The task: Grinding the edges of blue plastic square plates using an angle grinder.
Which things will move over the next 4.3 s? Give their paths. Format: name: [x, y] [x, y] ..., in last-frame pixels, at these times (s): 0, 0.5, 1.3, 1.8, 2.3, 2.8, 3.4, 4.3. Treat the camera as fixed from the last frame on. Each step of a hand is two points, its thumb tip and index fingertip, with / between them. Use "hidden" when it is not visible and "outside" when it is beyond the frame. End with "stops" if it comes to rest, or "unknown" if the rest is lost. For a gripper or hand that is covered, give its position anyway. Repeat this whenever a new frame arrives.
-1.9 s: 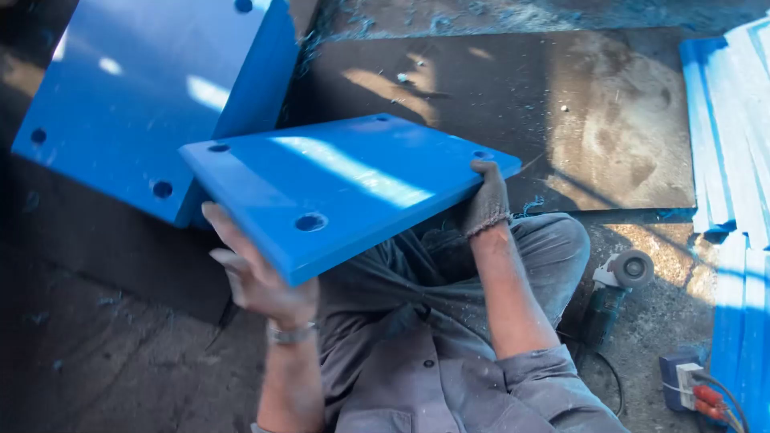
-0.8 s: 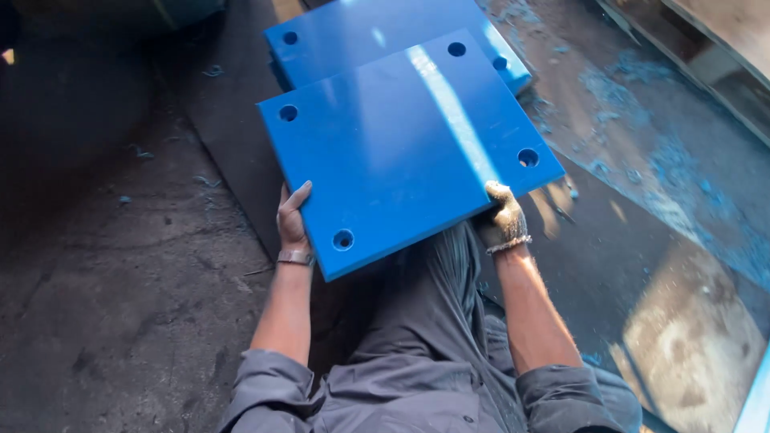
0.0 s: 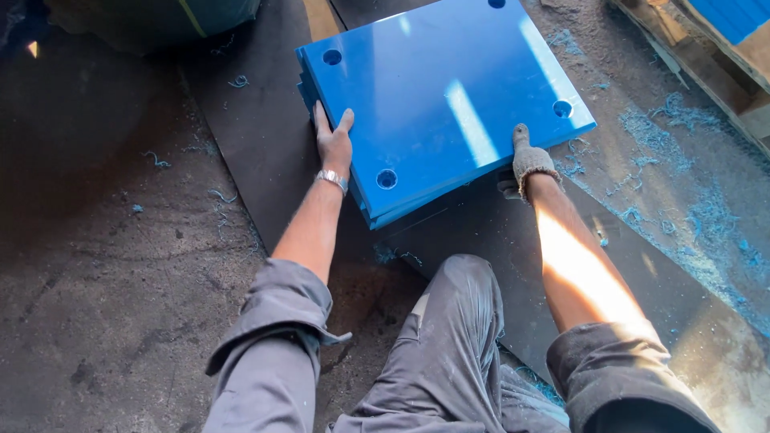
left hand: [349, 112]/[316, 100] [356, 41]/[325, 24] [347, 52]/[320, 54] [339, 57]/[311, 53] [340, 52]/[311, 46] [516, 207]/[519, 193] outside outside
right hand: [509, 131]/[506, 167] [526, 149]/[499, 157] [494, 140]/[502, 167] [479, 146]/[491, 171] [439, 159]/[453, 186] [458, 236]/[460, 234] outside outside

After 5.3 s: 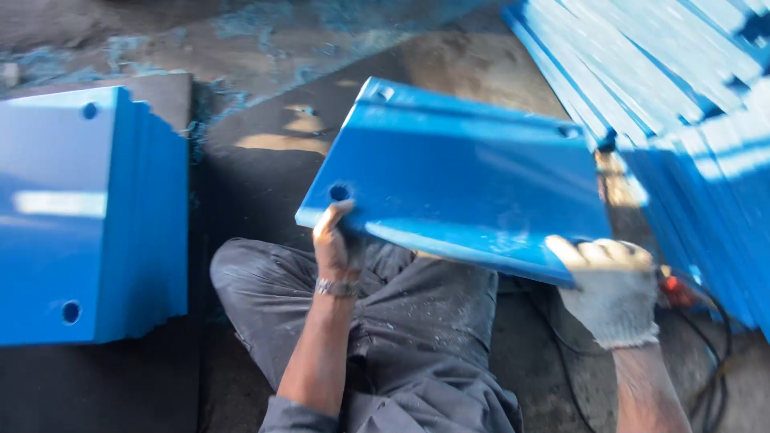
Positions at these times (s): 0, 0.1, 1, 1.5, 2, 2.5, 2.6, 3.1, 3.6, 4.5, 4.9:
blue plastic plate with corner holes: [463, 180] [401, 179] [349, 138] [364, 122] [381, 125] [375, 125] [372, 125] [367, 134] [372, 147] [364, 150] [370, 149]
grey corded angle grinder: [545, 252] [545, 252] [545, 252] [545, 252] [543, 229] [553, 231] [555, 221] [545, 210] [554, 179] [532, 179] [466, 195]
left hand: [350, 208]/[346, 196] [306, 220]/[302, 211] [322, 166]/[294, 140] [371, 148]/[342, 132] [369, 146]/[338, 131] [364, 143]/[338, 122] [366, 146]/[339, 126] [374, 155]/[344, 143] [373, 175]/[350, 159] stops
right hand: [564, 273]/[555, 244] [517, 238]/[502, 218] [457, 121]/[453, 98] [513, 239]/[546, 230] [527, 244]/[560, 240] [553, 234]/[543, 228] [552, 234]/[538, 221] [548, 230]/[520, 205] [534, 195]/[538, 177] [510, 192]/[516, 180] [452, 222]/[462, 195]

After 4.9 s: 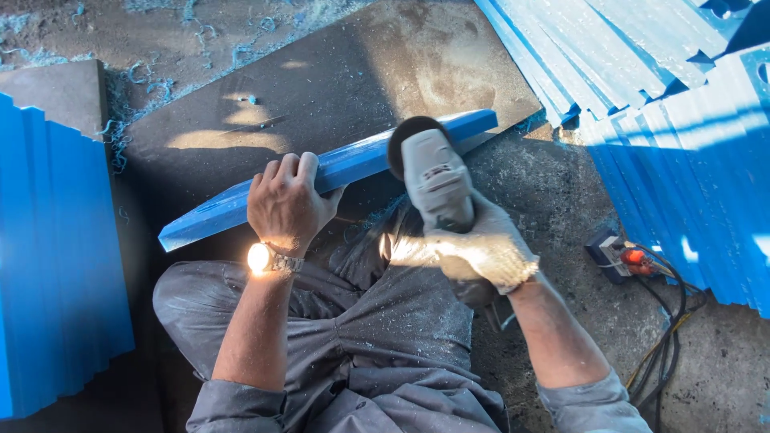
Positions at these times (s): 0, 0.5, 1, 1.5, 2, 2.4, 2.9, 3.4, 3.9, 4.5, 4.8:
blue plastic plate with corner holes: [334, 171] [328, 168] [313, 161] [324, 169] [325, 173] [339, 169] [325, 172] [330, 170] [323, 176] [331, 177] [339, 177]
grey corded angle grinder: [445, 207] [564, 186] [483, 194] [364, 236] [458, 214] [270, 275] [350, 257] [225, 297] [195, 321] [224, 327] [379, 263]
left hand: [341, 192]/[312, 170] [329, 184]/[308, 166] [225, 206]/[161, 186] [241, 216]/[196, 199] [244, 221]/[200, 203] [240, 219]/[201, 205] [242, 218]/[201, 200] [235, 210]/[202, 199] [236, 223]/[200, 201] [238, 225]/[202, 209] [253, 226]/[207, 212]
right hand: [434, 241]/[441, 206] [547, 197]/[546, 176] [470, 200]/[474, 174] [362, 255]/[372, 218] [467, 206]/[453, 195] [282, 296]/[295, 247] [360, 258]/[362, 236] [246, 306]/[261, 262] [220, 333]/[241, 287] [243, 318]/[263, 286] [404, 247]/[390, 243]

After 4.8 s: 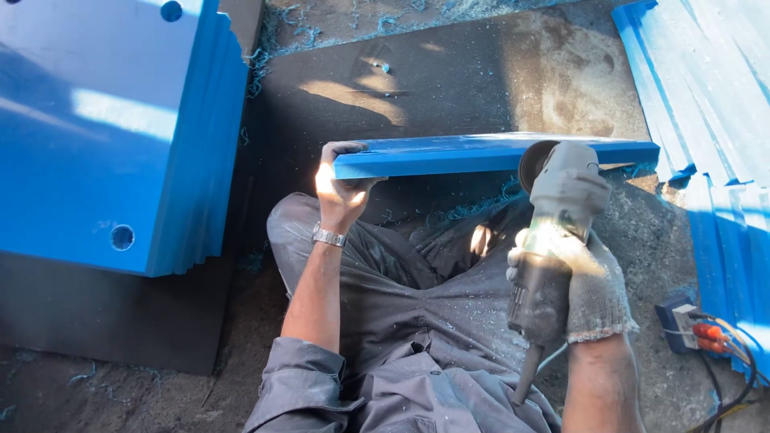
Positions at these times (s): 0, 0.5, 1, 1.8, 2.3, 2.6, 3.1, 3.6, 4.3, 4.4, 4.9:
blue plastic plate with corner holes: [487, 155] [470, 153] [473, 152] [507, 117] [452, 116] [532, 47] [503, 98] [490, 125] stops
grey corded angle grinder: [553, 235] [516, 238] [646, 239] [706, 257] [681, 294] [725, 311] [695, 280] [686, 230] [674, 206] [659, 205] [639, 206]
left hand: [388, 176]/[358, 149] [386, 171]/[354, 144] [378, 171]/[349, 145] [454, 119]/[457, 84] [600, 102]/[614, 80] outside [415, 122]/[402, 89] [409, 151]/[384, 116] stops
right hand: [558, 232]/[531, 227] [509, 244]/[507, 223] [642, 236]/[631, 218] [703, 248]/[688, 231] [692, 287]/[669, 274] [728, 312]/[709, 288] [693, 303]/[660, 274] [662, 241]/[659, 217] [644, 212]/[654, 196] [631, 215]/[640, 198] [609, 225]/[621, 199]

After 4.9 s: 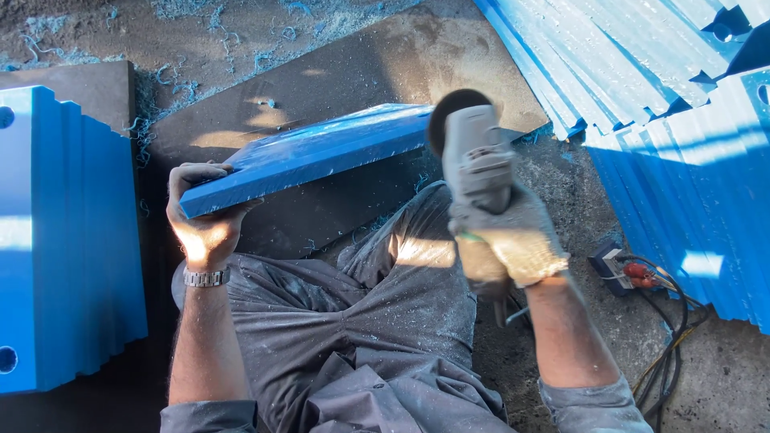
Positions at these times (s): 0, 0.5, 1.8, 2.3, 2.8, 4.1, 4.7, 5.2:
grey corded angle grinder: [479, 192] [509, 192] [385, 230] [293, 260] [311, 263] [281, 265] [321, 288] [334, 296]
left hand: [265, 198]/[218, 172] [268, 201]/[220, 175] [269, 198]/[219, 172] [269, 195]/[229, 178] [277, 198]/[232, 176] [274, 197]/[234, 176] [278, 207]/[234, 182] [270, 218]/[236, 192]
right hand: [456, 218]/[466, 188] [479, 204]/[488, 190] [368, 259]/[370, 230] [283, 293]/[293, 245] [298, 289]/[307, 243] [272, 300]/[284, 250] [303, 308]/[313, 273] [310, 304]/[320, 279]

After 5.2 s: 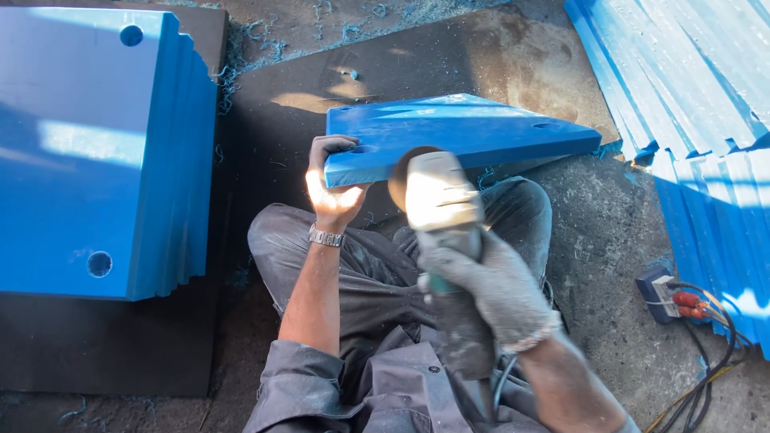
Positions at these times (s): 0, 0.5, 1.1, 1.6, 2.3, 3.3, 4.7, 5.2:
blue plastic plate with corner holes: [451, 132] [448, 136] [452, 140] [473, 87] [435, 30] [400, 137] stops
grey corded angle grinder: [450, 255] [553, 239] [619, 235] [615, 256] [648, 272] [605, 188] [576, 175] [545, 175]
left hand: [377, 176]/[351, 147] [383, 177]/[351, 148] [381, 179]/[347, 152] [450, 99]/[468, 63] [535, 1]/outside [309, 169]/[286, 142] [304, 157]/[281, 138] [315, 165]/[286, 143]
right hand: [433, 257]/[431, 239] [542, 236]/[529, 213] [619, 223]/[595, 221] [627, 241]/[595, 244] [658, 268]/[632, 250] [594, 191]/[589, 182] [557, 178]/[557, 168] [520, 176]/[521, 171]

